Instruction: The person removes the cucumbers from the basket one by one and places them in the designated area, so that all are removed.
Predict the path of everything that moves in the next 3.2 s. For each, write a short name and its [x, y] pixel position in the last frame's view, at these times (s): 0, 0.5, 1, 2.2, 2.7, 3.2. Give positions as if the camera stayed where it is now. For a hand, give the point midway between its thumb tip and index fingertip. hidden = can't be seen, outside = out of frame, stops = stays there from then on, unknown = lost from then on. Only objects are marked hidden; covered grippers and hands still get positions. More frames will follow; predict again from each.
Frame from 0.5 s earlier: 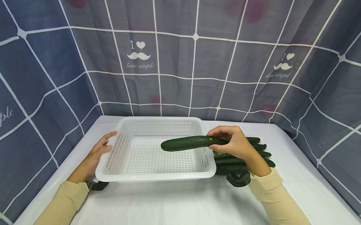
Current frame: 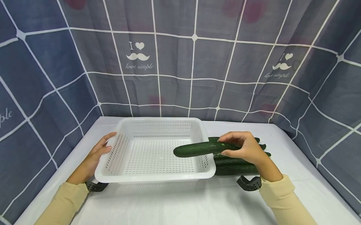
dark green cucumber: [209, 148] [221, 156] [234, 163] [242, 174] [239, 176] [237, 177]
right hand: [220, 149] [232, 156] [246, 165] [256, 177] [250, 178] [246, 180]

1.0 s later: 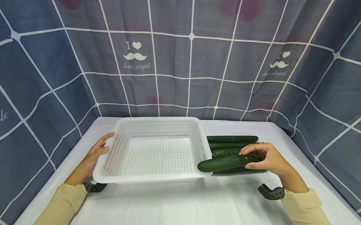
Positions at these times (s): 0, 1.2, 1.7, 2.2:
dark green cucumber: [232, 162] [241, 173] [237, 174] [235, 176]
right hand: [244, 163] [254, 175] [248, 177] [244, 179]

